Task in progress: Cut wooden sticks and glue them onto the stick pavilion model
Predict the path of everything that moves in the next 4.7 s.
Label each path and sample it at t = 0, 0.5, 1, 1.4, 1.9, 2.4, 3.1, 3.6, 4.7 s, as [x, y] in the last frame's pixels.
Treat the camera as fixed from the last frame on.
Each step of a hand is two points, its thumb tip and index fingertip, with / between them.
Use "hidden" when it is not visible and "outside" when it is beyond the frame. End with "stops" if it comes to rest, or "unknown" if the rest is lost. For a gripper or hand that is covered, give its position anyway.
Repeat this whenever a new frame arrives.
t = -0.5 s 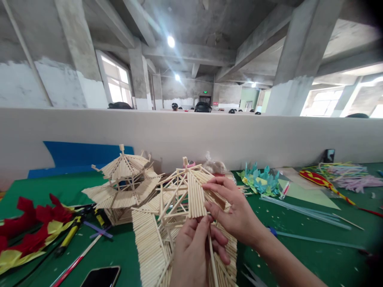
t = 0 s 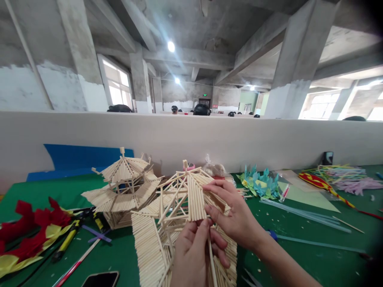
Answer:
right hand: [207, 206]/[202, 188] [207, 207]/[202, 190] [208, 206]/[202, 190] [207, 206]/[202, 190] [208, 207]/[202, 190] [208, 207]/[202, 191] [208, 205]/[202, 191] [211, 201]/[202, 190] [214, 198]/[202, 190]

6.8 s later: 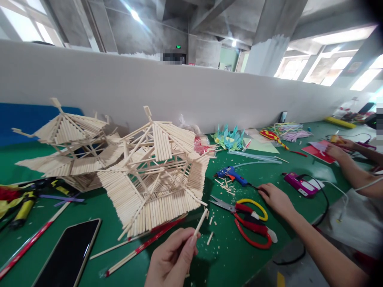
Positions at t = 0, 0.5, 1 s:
red and yellow handled scissors: [245, 218] [242, 219] [260, 236]
right hand: [259, 191]/[259, 191] [258, 230]/[247, 210] [255, 247]/[252, 226]

